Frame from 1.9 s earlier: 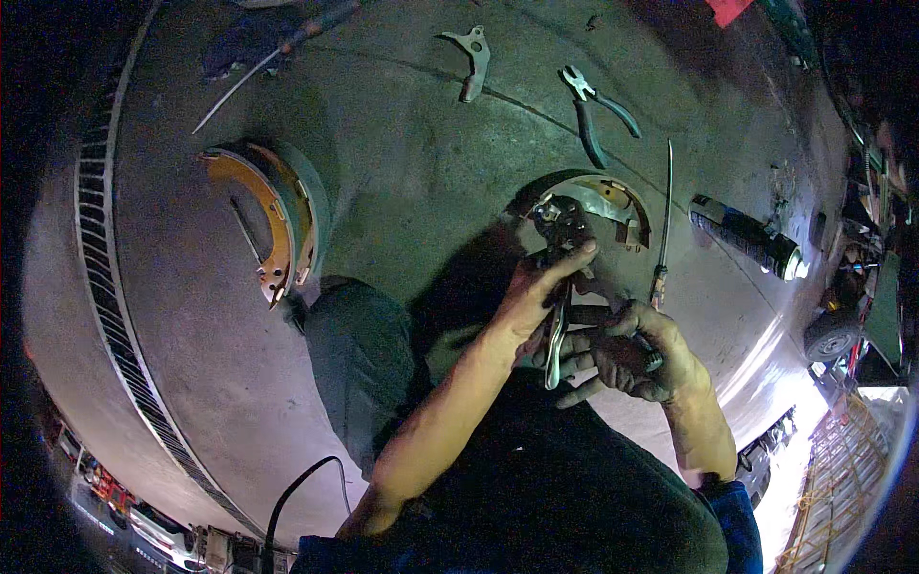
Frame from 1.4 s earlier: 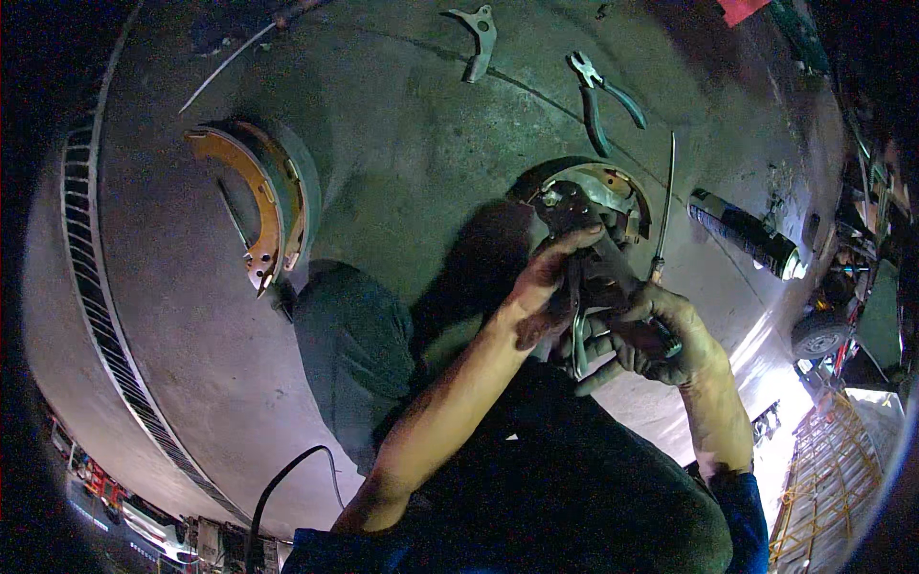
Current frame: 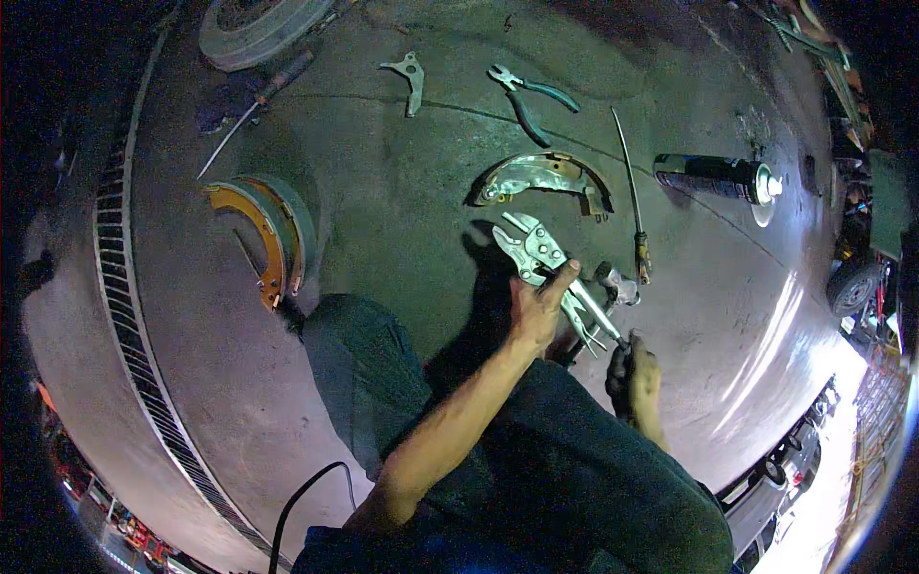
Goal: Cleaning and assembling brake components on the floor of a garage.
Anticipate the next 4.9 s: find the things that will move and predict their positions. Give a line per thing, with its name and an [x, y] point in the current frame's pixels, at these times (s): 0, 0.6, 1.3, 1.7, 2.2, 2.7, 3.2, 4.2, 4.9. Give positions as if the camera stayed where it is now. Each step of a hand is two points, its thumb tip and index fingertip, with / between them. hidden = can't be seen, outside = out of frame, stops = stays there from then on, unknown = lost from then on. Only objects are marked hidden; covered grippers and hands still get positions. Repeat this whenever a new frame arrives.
silver locking pliers: [556, 270] [551, 262] [552, 239] [548, 232] [542, 221] [532, 211] [543, 215] stops
left hand: [572, 262]/[562, 262] [572, 262]/[561, 253] [555, 243]/[568, 227] [533, 220]/[559, 217] [521, 203]/[555, 204] [512, 205]/[552, 205] [519, 214]/[558, 213] [533, 190]/[557, 190] [535, 193]/[565, 199]
right hand: [628, 339]/[609, 351] [635, 327]/[612, 347] [592, 304]/[570, 298] [586, 284]/[545, 276] [577, 245]/[546, 270] [582, 236]/[534, 276] [557, 234]/[532, 272] [632, 227]/[643, 292] [612, 245]/[632, 272]

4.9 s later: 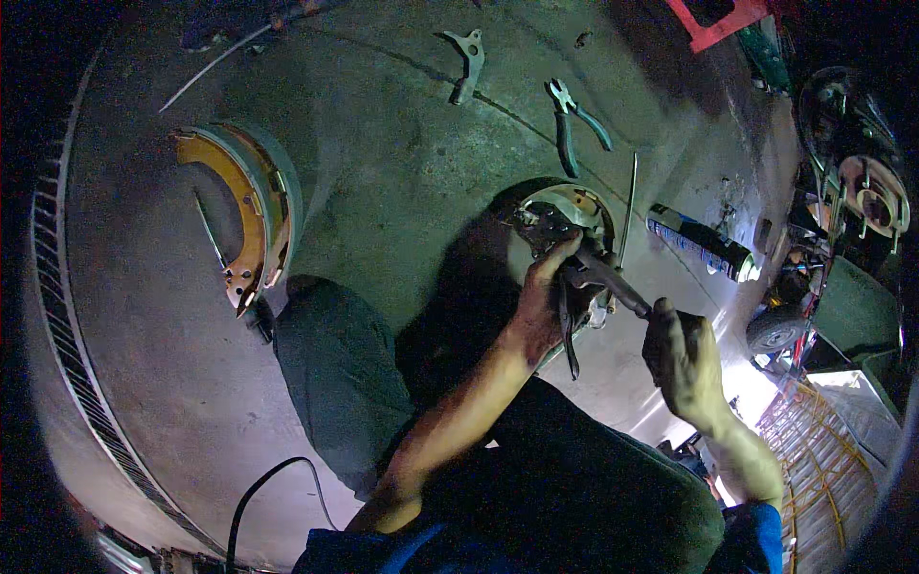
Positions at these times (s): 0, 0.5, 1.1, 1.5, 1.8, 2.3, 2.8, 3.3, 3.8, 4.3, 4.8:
silver locking pliers: [586, 264] [580, 260] [574, 263] [573, 265] [574, 266] [573, 268] [572, 271] [577, 279] [475, 289] [413, 147] [413, 147]
brake shoe with silver lever: [566, 195] [566, 195] [566, 195] [566, 195] [566, 195] [566, 195] [566, 195] [566, 195] [566, 195] [543, 198] [505, 215]
left hand: [573, 234]/[594, 244] [571, 244]/[590, 245] [565, 234]/[593, 237] [567, 247]/[602, 254] [579, 260]/[595, 268] [581, 254]/[593, 270] [584, 254]/[601, 263] [566, 272]/[573, 288] [451, 351]/[417, 357] [421, 188]/[390, 151] [468, 205]/[438, 172]
right hand: [651, 318]/[649, 335] [626, 292]/[567, 325] [613, 318]/[560, 340] [615, 310]/[591, 349] [620, 316]/[592, 357] [611, 336]/[571, 352] [610, 329]/[589, 325] [618, 310]/[634, 298] [539, 342]/[533, 323] [572, 201]/[585, 179] [533, 263]/[534, 259]

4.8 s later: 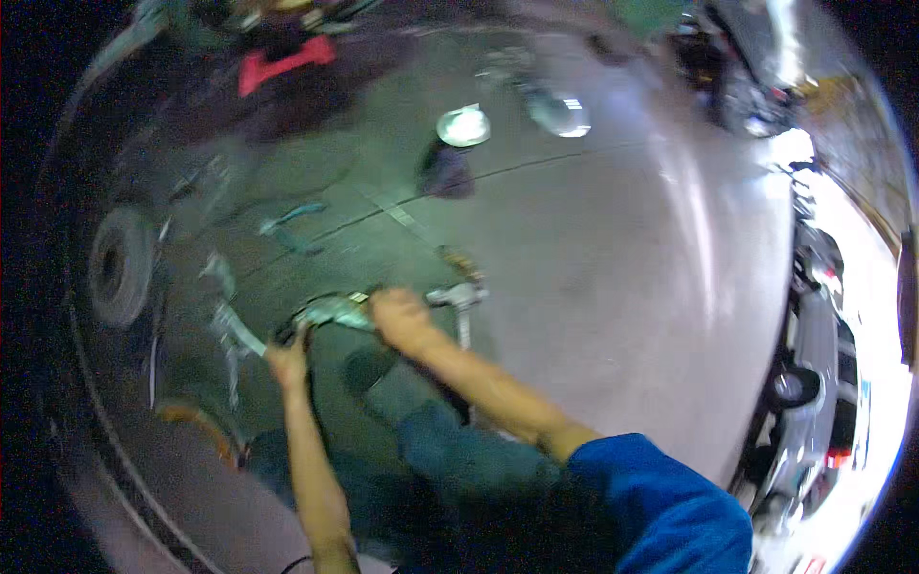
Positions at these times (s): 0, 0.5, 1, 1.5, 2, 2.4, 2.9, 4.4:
brake shoe with silver lever: [333, 309] [333, 325] [349, 326] [351, 326] [349, 326] stops
ball-peen hammer: [464, 327] [464, 327] [463, 315] [478, 328] [458, 321] [444, 327] stops
screwdriver with gray and red handle: [154, 352] [154, 352] [154, 352] [154, 352] [154, 352] [154, 352] [154, 352] [247, 335]
long screwdriver with yellow and black handle: [421, 234] [421, 234] [421, 234] [421, 234] [421, 234] [421, 234] [414, 230] [384, 243]
left hand: [309, 326]/[287, 323] [308, 312]/[285, 306] [328, 318]/[309, 314] [334, 319]/[316, 314] [327, 319]/[313, 312] [328, 315]/[309, 317] [299, 320]/[286, 318] [254, 318]/[252, 309]
right hand: [385, 313]/[386, 310] [370, 340]/[380, 331] [431, 328]/[448, 303] [469, 320]/[495, 298] [446, 314]/[461, 296] [428, 313]/[439, 296] [460, 277]/[474, 272] [441, 330]/[450, 308]

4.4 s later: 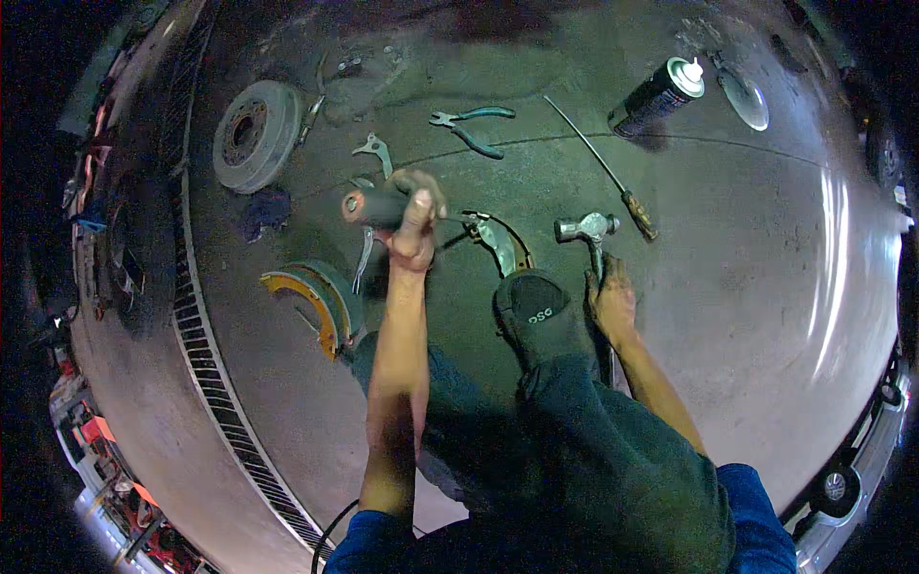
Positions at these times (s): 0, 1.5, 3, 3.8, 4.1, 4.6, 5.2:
ball-peen hammer: [599, 270] [520, 142] [473, 200] [463, 216] [503, 191] [537, 175] [513, 185]
screwdriver with gray and red handle: [409, 211] [435, 212] hidden hidden hidden [386, 211] [428, 219]
left hand: [420, 197]/[416, 189] [462, 209]/[442, 187] [438, 225]/[436, 188] [446, 215]/[438, 189] [435, 199]/[428, 178] [426, 196]/[428, 183] [459, 216]/[448, 189]
right hand: [592, 276]/[606, 256] [553, 200]/[496, 100] [551, 264]/[496, 162] [549, 268]/[481, 165] [538, 233]/[499, 144] [561, 223]/[531, 143] [556, 245]/[507, 138]

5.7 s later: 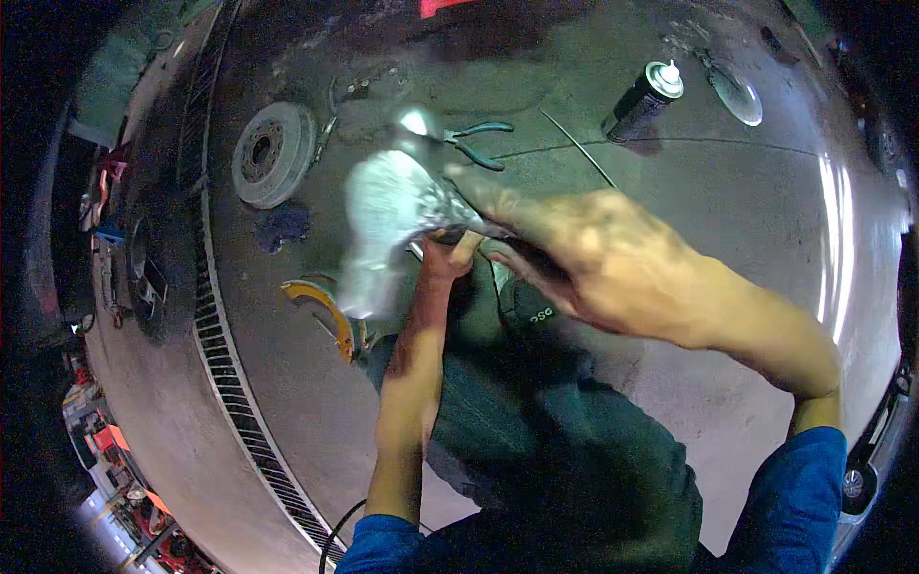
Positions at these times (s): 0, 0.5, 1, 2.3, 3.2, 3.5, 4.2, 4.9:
brake shoe with silver lever: [500, 250] [500, 250] [480, 236] [489, 241] [491, 237] [488, 238] stops
ball-peen hammer: [477, 220] [603, 274] [508, 264] [561, 252] [616, 277] stops
screwdriver with gray and red handle: [447, 235] [405, 214] [450, 231] stops
long screwdriver with yellow and black handle: [599, 171] [599, 171] [599, 171] [599, 171] [599, 171] [598, 169] [503, 187] [462, 147]
left hand: [464, 235]/[461, 208] [426, 202]/[403, 208] [517, 282]/[504, 280] [519, 273]/[510, 284] [492, 236]/[481, 230] [496, 234]/[476, 227] [497, 232]/[483, 232] [494, 231]/[484, 232]
right hand: [524, 258]/[471, 182] [593, 272]/[610, 243] [524, 265]/[530, 248] [576, 258]/[589, 251] [620, 268]/[631, 252] [632, 211]/[642, 200] [619, 174]/[594, 160] [512, 94]/[491, 75]

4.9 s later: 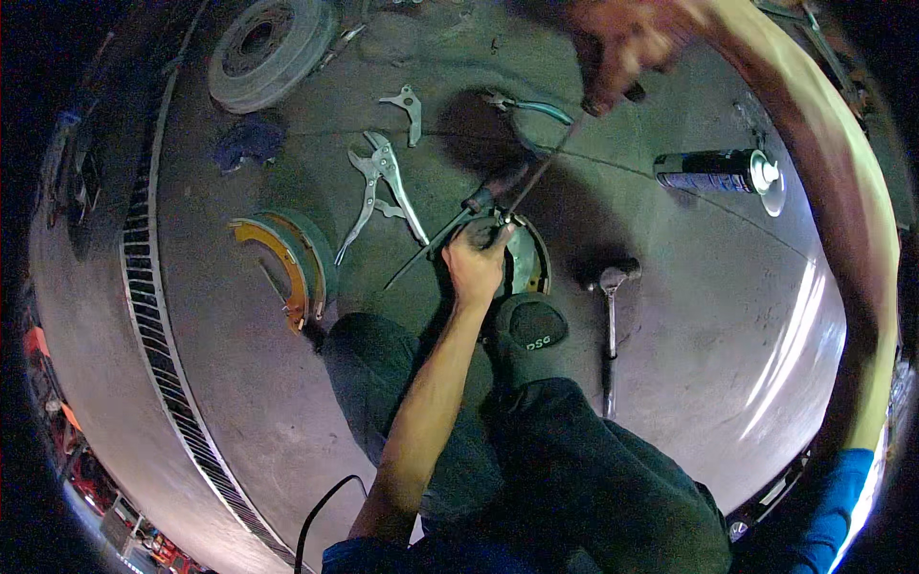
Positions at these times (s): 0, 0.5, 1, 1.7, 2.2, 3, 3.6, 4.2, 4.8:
long screwdriver with yellow and black handle: [563, 141] [614, 231] [601, 314] [592, 321] [594, 323] [595, 323] [598, 316] [580, 332] [576, 330]
left hand: [511, 227]/[497, 223] [506, 226]/[489, 222] [506, 238]/[488, 227] [504, 231]/[487, 217] [504, 228]/[486, 218] [508, 228]/[494, 217] [501, 229]/[487, 216] stops
right hand: [649, 114]/[630, 75] [681, 257]/[687, 239] [628, 370]/[631, 344] [603, 379]/[608, 352] [606, 384]/[613, 356] [613, 378]/[617, 351] [619, 361]/[621, 340] [609, 386]/[610, 361] [598, 377]/[601, 353]

